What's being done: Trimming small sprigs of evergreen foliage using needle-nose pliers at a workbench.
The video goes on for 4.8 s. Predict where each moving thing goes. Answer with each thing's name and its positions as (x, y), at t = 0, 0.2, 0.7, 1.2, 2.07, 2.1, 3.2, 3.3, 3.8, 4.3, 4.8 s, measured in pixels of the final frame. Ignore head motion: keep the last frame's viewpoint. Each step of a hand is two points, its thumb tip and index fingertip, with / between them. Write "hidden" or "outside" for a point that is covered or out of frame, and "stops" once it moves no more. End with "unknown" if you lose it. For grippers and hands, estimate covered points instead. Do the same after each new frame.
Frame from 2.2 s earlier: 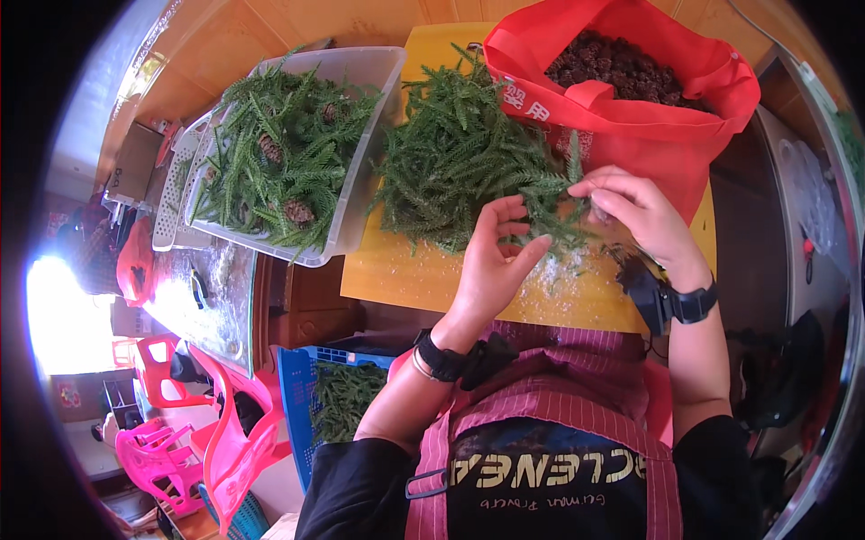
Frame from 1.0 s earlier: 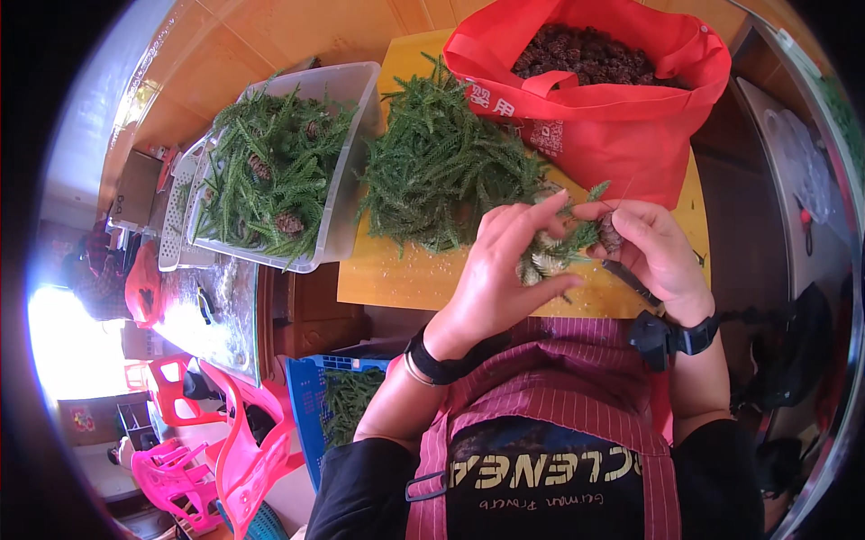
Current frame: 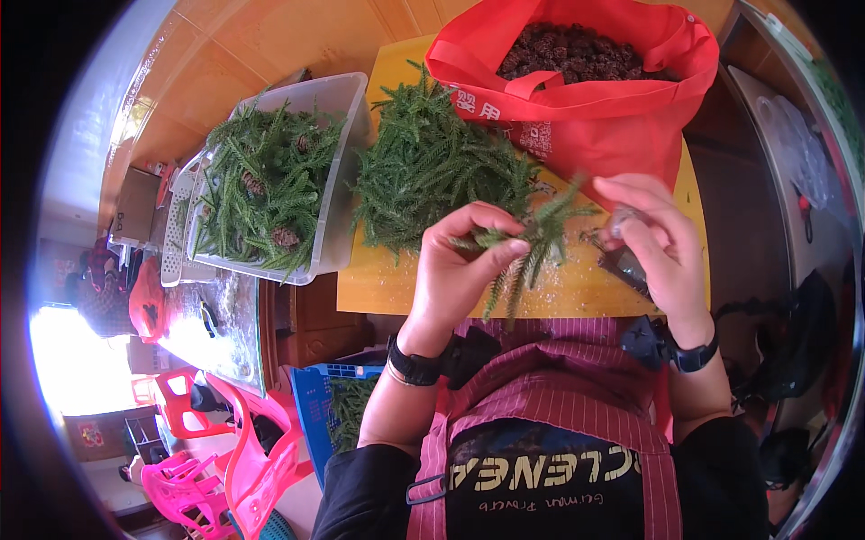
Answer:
green evergreen sprig: (534, 240) (535, 233) (551, 244) (548, 251) (540, 270) (540, 269) (539, 299) (538, 301) (537, 301) (542, 308) (562, 294)
small brown pine cone: (619, 224) (598, 277) (567, 253) (568, 242) (557, 264) (555, 264) (566, 299) (568, 301) (560, 305) (552, 308) (545, 312)
left hand: (526, 249)/(520, 234) (515, 232)/(507, 216) (545, 251)/(536, 236) (547, 249)/(547, 235) (551, 279)/(529, 260) (552, 281)/(530, 261) (569, 309)/(557, 289) (568, 313)/(559, 292) (566, 300)/(553, 282) (568, 317)/(559, 297) (555, 306)/(541, 281)
right hand: (617, 229)/(595, 195) (586, 298)/(596, 244) (562, 271)/(575, 227) (569, 259)/(560, 207) (581, 251)/(542, 218) (579, 257)/(545, 223) (585, 289)/(586, 271) (587, 289)/(591, 272) (584, 285)/(590, 278) (609, 299)/(604, 299) (665, 241)/(663, 206)

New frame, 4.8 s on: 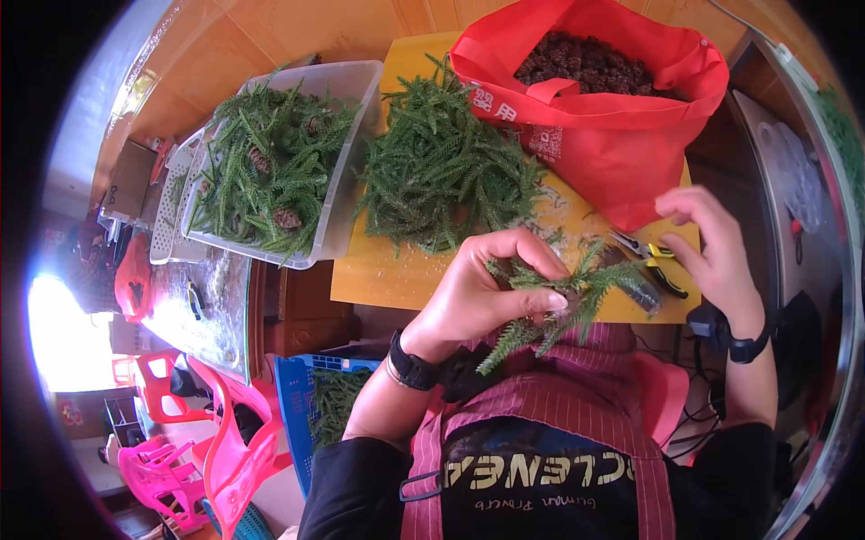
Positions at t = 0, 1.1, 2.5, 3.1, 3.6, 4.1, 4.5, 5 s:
green evergreen sprig: (570, 294) (579, 307) (560, 305) (539, 160) (545, 262) (538, 265) stops
small brown pine cone: (553, 310) (566, 315) (552, 310) (555, 283) (556, 260) (548, 267) stops
yellow and black needle-nose pliers: (650, 256) (723, 269) (683, 257) (667, 243) (677, 250) (672, 262) (669, 270) (655, 258)
left hand: (563, 305)/(551, 280) (568, 309)/(555, 276) (575, 302)/(559, 274) (539, 225)/(560, 210) (560, 260)/(544, 230) (552, 264)/(544, 233) stops
right hand: (666, 251)/(668, 217) (727, 310)/(720, 281) (697, 288)/(728, 261) (671, 283)/(693, 267) (685, 297)/(698, 257) (690, 306)/(708, 272) (693, 314)/(709, 280) (670, 303)/(684, 272)

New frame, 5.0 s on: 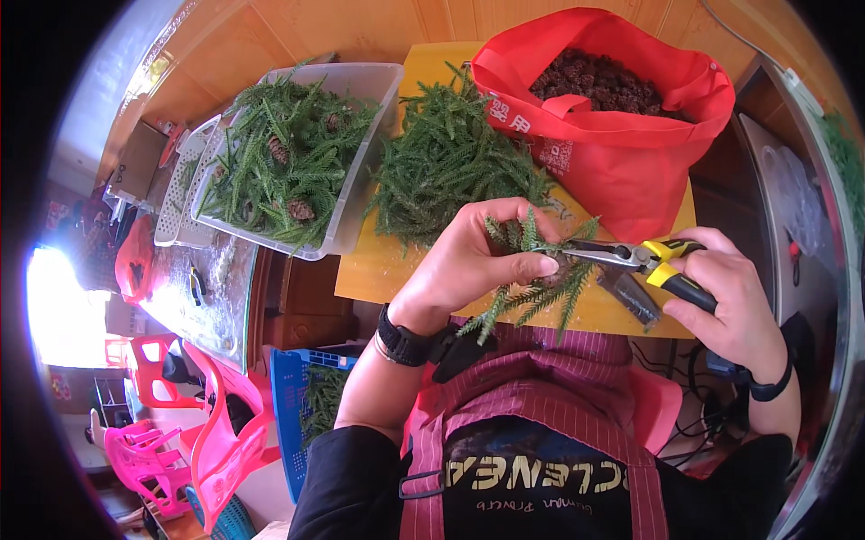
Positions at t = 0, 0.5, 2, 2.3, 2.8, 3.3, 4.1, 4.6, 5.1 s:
green evergreen sprig: (543, 270) (538, 269) (531, 260) (535, 217) (538, 280) (571, 312) (574, 311) (565, 277) (574, 316)
small brown pine cone: (550, 273) (546, 271) (540, 264) (541, 271) (543, 284) (574, 313) (575, 318) stops
yellow and black needle-nose pliers: (653, 261) (640, 270) (633, 247) (629, 244) (638, 253) hidden hidden hidden hidden
left hand: (554, 264)/(552, 242) (551, 262)/(550, 238) (547, 257)/(538, 234) (537, 235)/(529, 218) (542, 280)/(540, 250) (580, 314)/(582, 287) (584, 315)/(591, 291) (578, 290)/(577, 267) (586, 317)/(592, 294)
right hand: (666, 312)/(681, 283) (652, 315)/(659, 296) (641, 292)/(669, 271) (651, 285)/(667, 270) (652, 278)/(660, 266) (613, 299)/(610, 269) (618, 293)/(614, 275) (620, 280)/(620, 252) (619, 293)/(625, 282)

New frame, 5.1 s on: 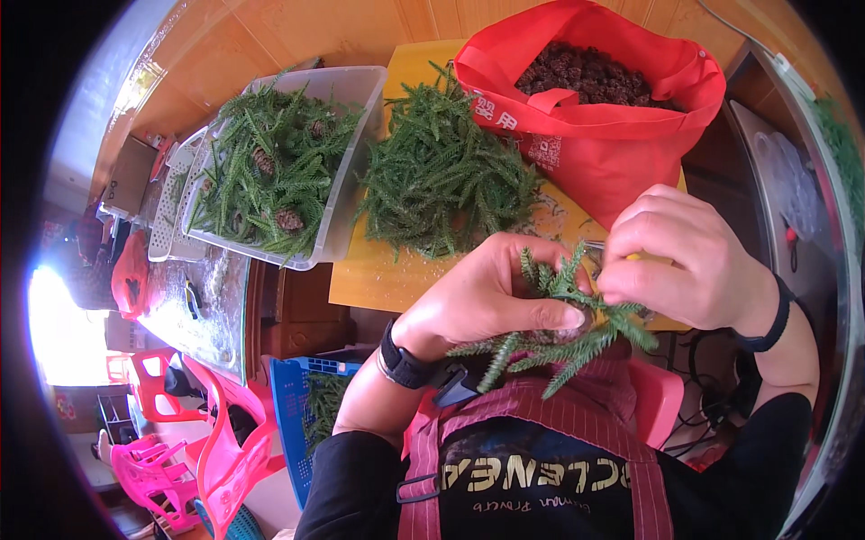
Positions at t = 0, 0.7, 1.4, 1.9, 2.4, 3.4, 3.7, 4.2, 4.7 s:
green evergreen sprig: (568, 317) (560, 287) (585, 270) (563, 288) (579, 324) (570, 296) (566, 291) (566, 282) (558, 292)
small brown pine cone: (572, 325) hidden hidden hidden (577, 334) (564, 302) (559, 297) (564, 291) hidden
yellow and black needle-nose pliers: hidden (622, 246) (622, 246) (622, 246) (622, 246) (622, 246) (639, 248) (692, 258) (656, 255)
left hand: (580, 318)/(586, 294) (581, 308)/(586, 283) (578, 302)/(579, 274) (581, 318)/(586, 293) (587, 330)/(597, 301) (574, 299)/(570, 262) (569, 291)/(570, 252) (566, 289)/(572, 252) (571, 293)/(581, 260)
right hand: (613, 292)/(620, 281) (620, 299)/(623, 274) (627, 280)/(632, 259) (623, 297)/(631, 276) (631, 303)/(638, 278) (658, 269)/(656, 247) (648, 272)/(651, 256) (659, 304)/(662, 297) (628, 302)/(649, 294)

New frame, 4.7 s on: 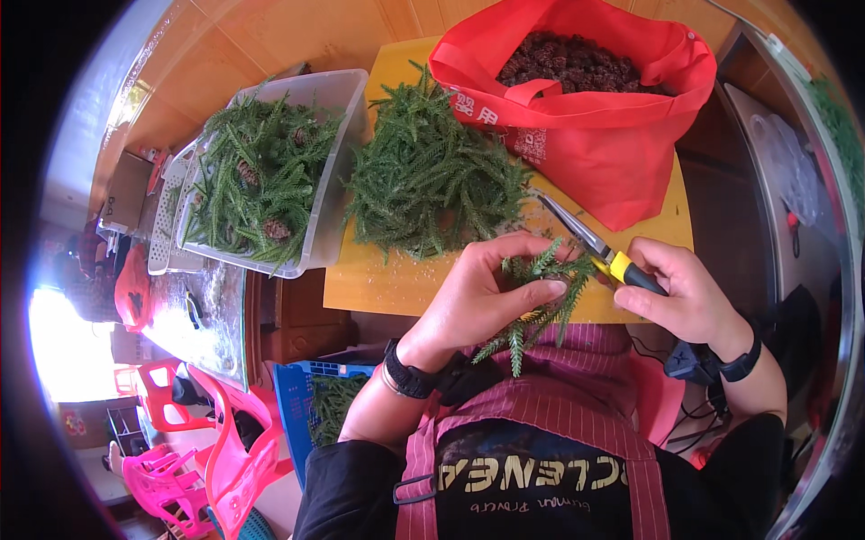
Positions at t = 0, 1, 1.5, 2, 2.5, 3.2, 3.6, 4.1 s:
green evergreen sprig: (545, 290) (540, 267) (537, 275) (538, 276) (536, 276) (544, 281) (538, 311) (520, 274)
yellow and black needle-nose pliers: (611, 263) (609, 234) (614, 262) (605, 265) (585, 277) (591, 292) (633, 324) (591, 313)
left hand: (558, 290)/(568, 256) (534, 276)/(540, 243) (547, 284)/(553, 252) (551, 285)/(556, 254) (550, 283)/(555, 252) (556, 302)/(560, 279) (556, 332)/(561, 296) (522, 298)/(518, 266)
right hand: (618, 298)/(640, 289) (650, 279)/(669, 260) (658, 298)/(675, 280) (656, 298)/(676, 281) (659, 293)/(677, 278) (675, 315)/(682, 306) (693, 332)/(679, 361) (674, 355)/(679, 326)

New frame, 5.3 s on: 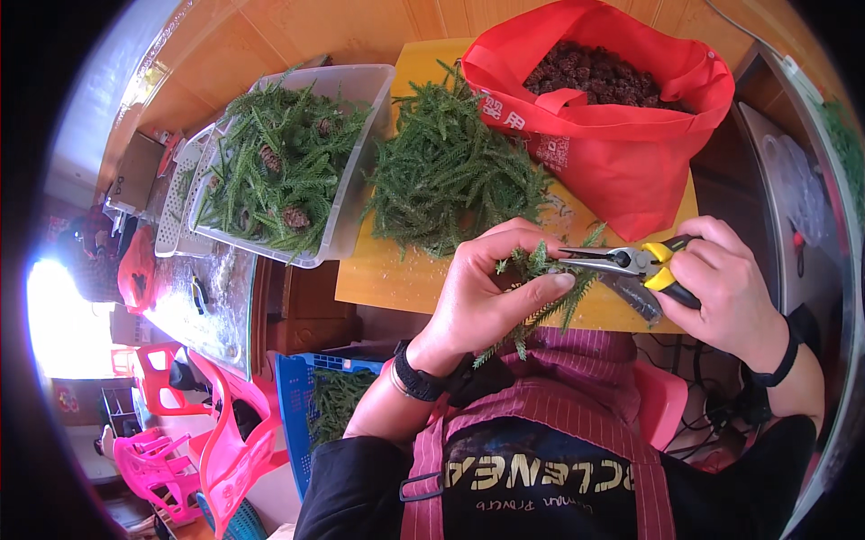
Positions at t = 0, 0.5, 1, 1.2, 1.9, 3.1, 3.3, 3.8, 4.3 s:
green evergreen sprig: (543, 281) (545, 284) (537, 290) (532, 289) (539, 288) (550, 289) (552, 289) (543, 277) (567, 290)
yellow and black needle-nose pliers: (650, 265) (650, 273) (637, 282) (640, 279) (645, 278) (644, 273) (646, 271) (654, 257) (645, 242)
left hand: (564, 287)/(561, 259) (564, 292)/(568, 261) (556, 303)/(552, 279) (557, 301)/(553, 277) (565, 302)/(563, 276) (566, 295)/(566, 257) (562, 295)/(561, 249) (567, 282)/(551, 244) (556, 261)/(561, 255)
right hand: (664, 291)/(686, 277) (666, 300)/(682, 285) (652, 307)/(663, 289) (655, 302)/(665, 284) (666, 297)/(677, 282) (655, 298)/(673, 281) (657, 294)/(670, 277) (666, 290)/(682, 272) (638, 288)/(657, 259)

